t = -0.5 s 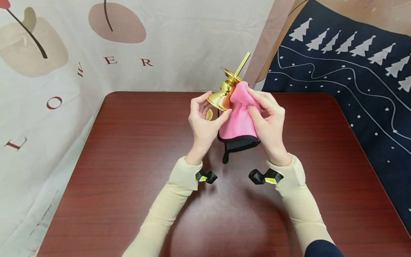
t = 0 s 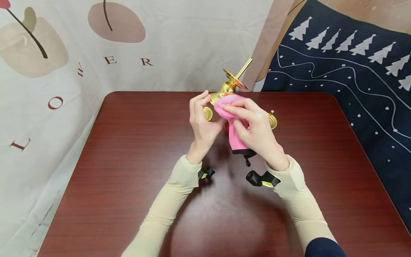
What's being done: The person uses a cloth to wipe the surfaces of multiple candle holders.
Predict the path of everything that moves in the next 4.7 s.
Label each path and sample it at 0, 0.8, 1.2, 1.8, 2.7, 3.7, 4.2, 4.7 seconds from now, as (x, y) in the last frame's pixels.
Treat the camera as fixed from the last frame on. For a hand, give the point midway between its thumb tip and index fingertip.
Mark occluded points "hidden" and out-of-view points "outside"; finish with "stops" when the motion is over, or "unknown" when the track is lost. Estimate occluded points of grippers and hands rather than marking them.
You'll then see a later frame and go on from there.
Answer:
gold candle holder: (229, 87) (229, 95) (233, 97) (226, 95) (230, 98) (226, 94) (222, 93) (224, 97)
pink cloth with black trim: (236, 127) (237, 126) (236, 130) (240, 126) (237, 131) (239, 129) (243, 135) (240, 124)
left hand: (213, 103) (214, 108) (220, 114) (213, 109) (212, 109) (210, 108) (208, 109) (217, 110)
right hand: (226, 108) (234, 100) (230, 101) (243, 103) (238, 102) (238, 105) (237, 113) (235, 104)

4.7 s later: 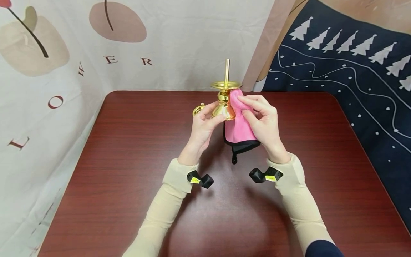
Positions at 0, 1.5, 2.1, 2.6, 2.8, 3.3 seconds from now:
gold candle holder: (225, 96) (214, 111) (182, 110) (172, 116) (172, 118) hidden
pink cloth with black trim: (241, 124) (243, 141) (264, 147) (289, 157) (294, 157) hidden
left hand: (218, 109) (211, 114) (180, 115) (170, 120) (169, 121) unknown
right hand: (237, 104) (240, 123) (274, 136) (298, 144) (302, 145) unknown

